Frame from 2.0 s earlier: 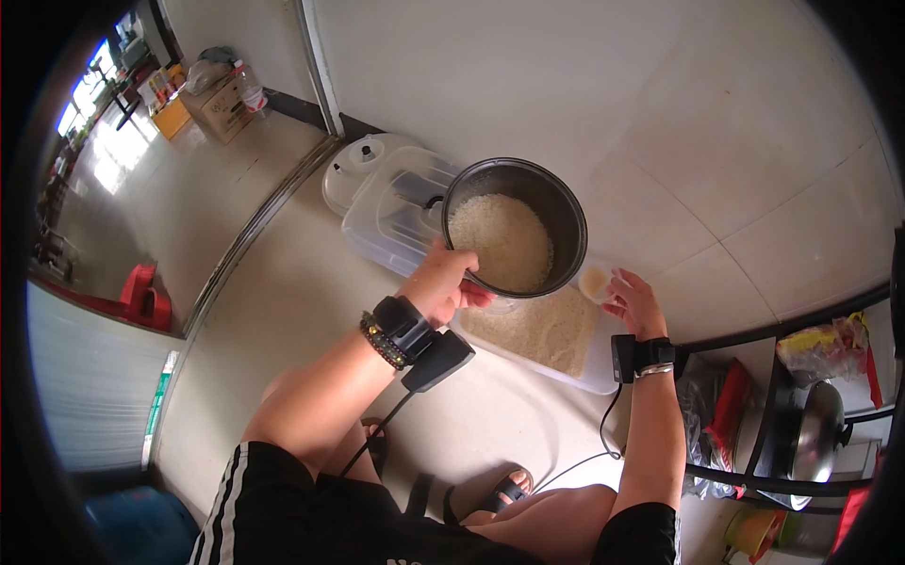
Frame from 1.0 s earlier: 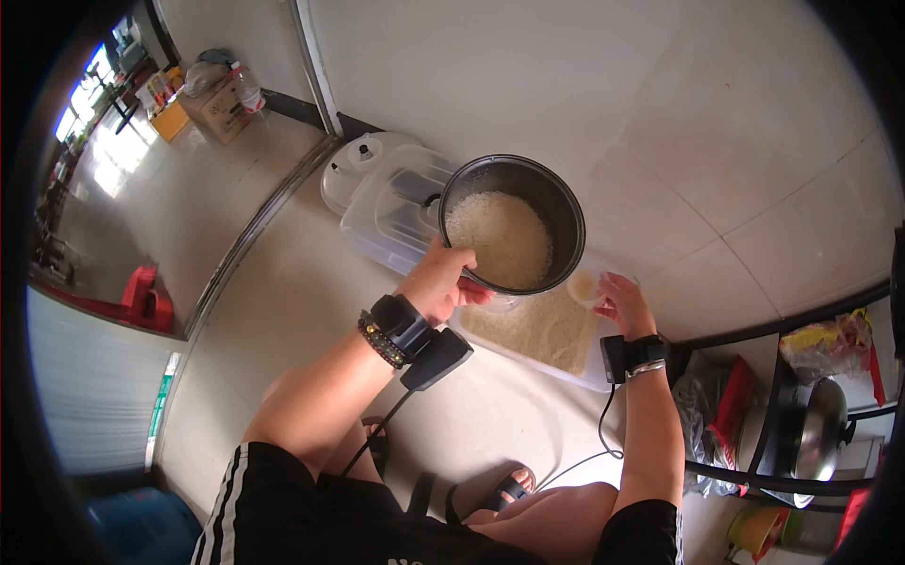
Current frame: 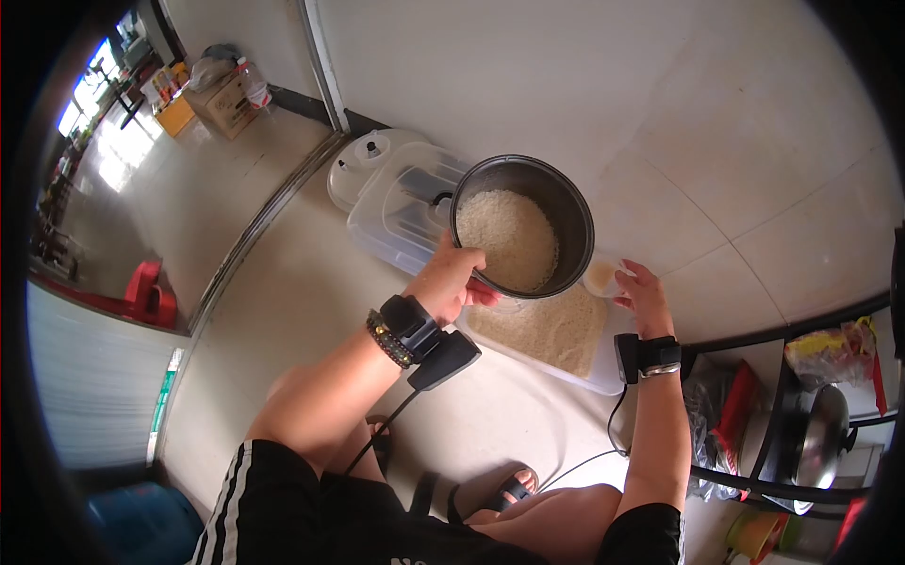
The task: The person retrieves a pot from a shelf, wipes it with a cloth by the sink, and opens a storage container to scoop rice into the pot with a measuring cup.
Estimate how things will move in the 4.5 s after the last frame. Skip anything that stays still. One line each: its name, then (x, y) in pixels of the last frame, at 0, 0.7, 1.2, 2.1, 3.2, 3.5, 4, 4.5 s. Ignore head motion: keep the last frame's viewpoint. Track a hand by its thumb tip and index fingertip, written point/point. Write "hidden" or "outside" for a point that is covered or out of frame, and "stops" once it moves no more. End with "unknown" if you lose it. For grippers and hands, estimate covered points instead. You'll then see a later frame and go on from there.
dark metal rice cooker pot: (522, 226) (516, 222) (524, 231) (534, 242) (489, 202) (441, 160) (449, 161) (379, 139)
small clear measuring cup: (604, 275) (600, 290) (635, 252) (624, 239) (590, 296) (583, 302) hidden hidden
clear plastic lid with black handle: (427, 213) (427, 213) (427, 213) (427, 213) (427, 213) (427, 213) (427, 213) (451, 225)
left hand: (485, 260)/(484, 242) (480, 255)/(488, 253) (487, 263)/(492, 254) (496, 275)/(502, 269) (460, 238)/(466, 238) (419, 207)/(427, 204) (420, 205)/(432, 203) (362, 184)/(368, 181)
right hand: (618, 274)/(619, 263) (612, 285)/(616, 274) (659, 250)/(661, 234) (635, 239)/(650, 215) (595, 297)/(606, 282) (594, 291)/(594, 287) (579, 170)/(583, 149) (539, 267)/(538, 263)

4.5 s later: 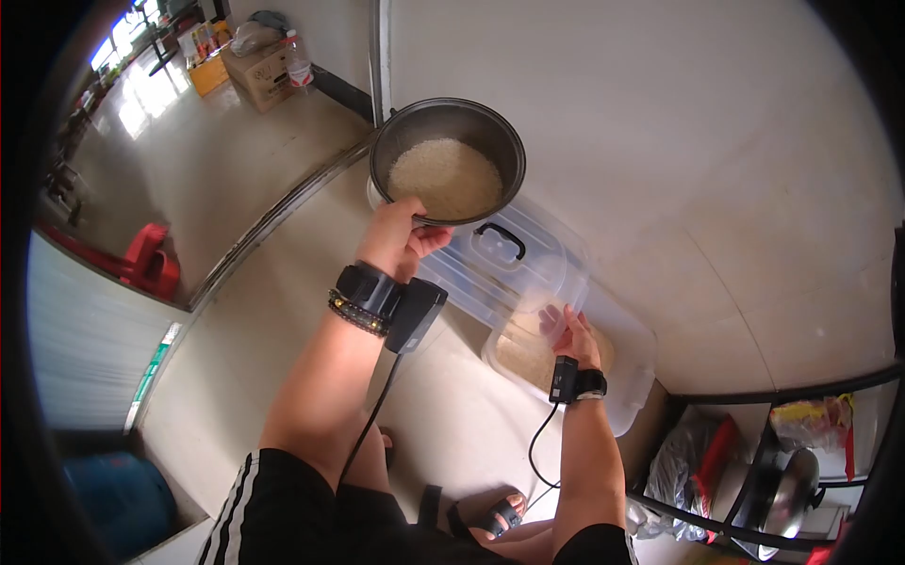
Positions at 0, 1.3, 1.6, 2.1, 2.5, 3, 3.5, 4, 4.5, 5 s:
dark metal rice cooker pot: (447, 161) (491, 184) (508, 192) (567, 247) (700, 412) hidden hidden hidden hidden hidden
clear plastic lid with black handle: (489, 254) (575, 340) (574, 339) (588, 335) (588, 335) (588, 335) (588, 335) hidden hidden hidden
left hand: (423, 204)/(426, 201) (458, 223)/(461, 220) (470, 231)/(475, 229) (531, 285)/(528, 277) (658, 467)/(640, 414) unknown
right hand: (566, 309)/(563, 304) (635, 393)/(646, 386) (632, 392)/(644, 386) (634, 400)/(651, 395) outside unknown

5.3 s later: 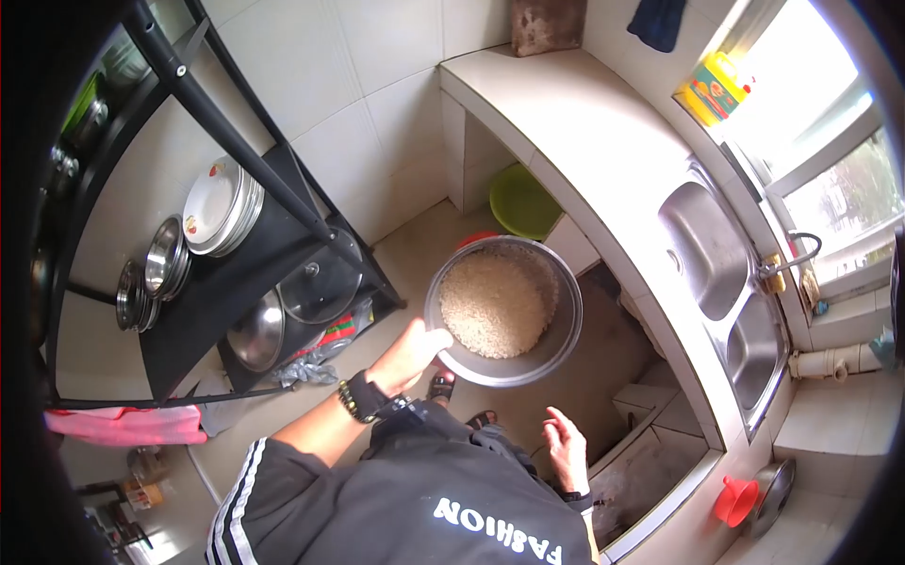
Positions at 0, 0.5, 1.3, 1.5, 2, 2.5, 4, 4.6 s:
dark metal rice cooker pot: (503, 311) (484, 263) (671, 214) (682, 216) (675, 207) (632, 201) (601, 227) (545, 290)
left hand: (451, 338)/(460, 324) (445, 280)/(455, 286) (640, 229)/(642, 230) (655, 233)/(658, 234) (645, 219)/(643, 210) (604, 215)/(604, 217) (581, 256)/(584, 257) (538, 331)/(537, 323)
right hand: (549, 427)/(551, 410) (519, 443)/(517, 431) (733, 381)/(751, 362) (731, 365)/(744, 345) (728, 349)/(734, 331) (702, 302)/(701, 297) (675, 296)/(672, 287) (639, 337)/(633, 328)

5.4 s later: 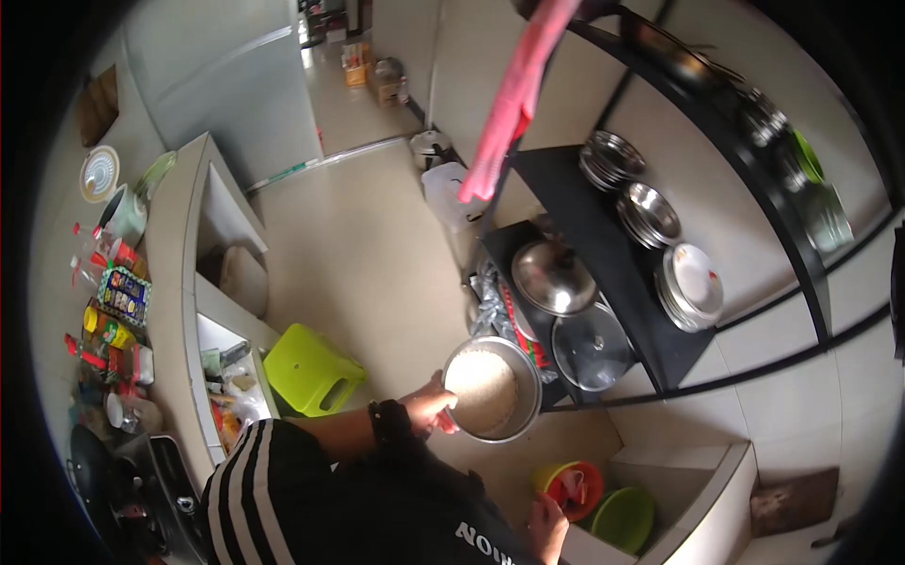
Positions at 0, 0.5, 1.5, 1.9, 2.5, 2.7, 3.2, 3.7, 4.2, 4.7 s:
dark metal rice cooker pot: (491, 390) (393, 248) (360, 124) (395, 90) (404, 99) (408, 120) (404, 171) (405, 170) (398, 175) (399, 184)
clear plastic lid with black handle: (452, 194) (452, 194) (452, 194) (452, 194) (452, 194) (452, 194) (452, 194) (456, 190) (446, 164) (435, 170)
left hand: (457, 401)/(456, 381) (376, 274)/(377, 267) (344, 128)/(345, 133) (377, 91)/(379, 95) (390, 95)/(392, 101) (392, 114)/(394, 120) (393, 161)/(393, 167) (393, 161)/(393, 166) (386, 163)/(386, 170) (386, 171)/(387, 177)
right hand: (539, 505)/(540, 495) (490, 351)/(488, 343) (402, 150)/(403, 154) (417, 131)/(418, 133) (458, 154)/(457, 158) (464, 172)/(466, 180) (470, 216)/(481, 223) (470, 200)/(478, 207) (458, 173)/(465, 179) (447, 179)/(453, 185)

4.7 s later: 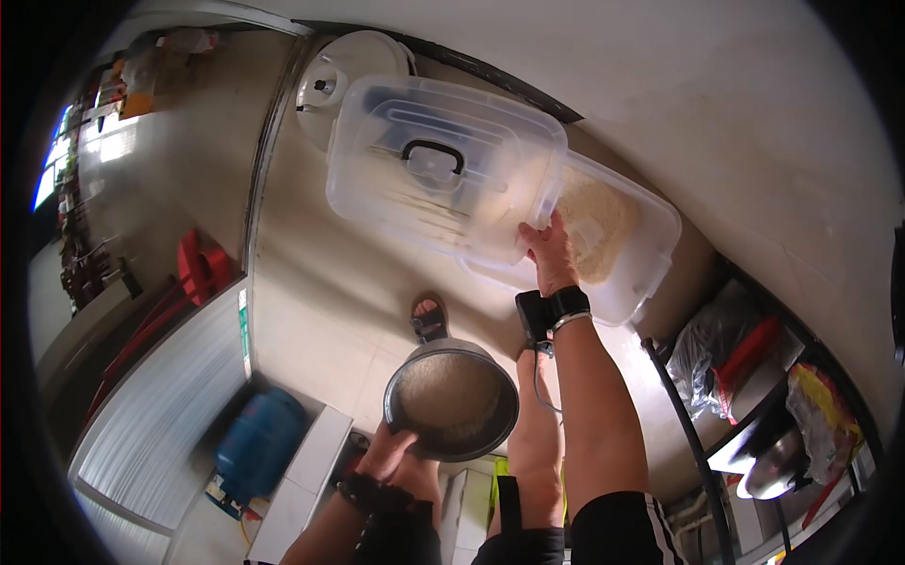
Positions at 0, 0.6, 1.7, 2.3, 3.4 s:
dark metal rice cooker pot: (451, 401) (462, 374) (502, 359) (492, 360) (459, 366)
small clear measuring cup: (587, 230) (587, 230) (486, 345) (492, 363) (596, 262)
left hand: (409, 433)/(415, 416) (424, 409)/(430, 392) (455, 396)/(435, 348) (451, 400)/(430, 347) (425, 403)/(404, 358)
right hand: (523, 226)/(542, 204) (580, 247)/(586, 219) (493, 375)/(483, 338) (510, 383)/(523, 343) (606, 272)/(616, 257)

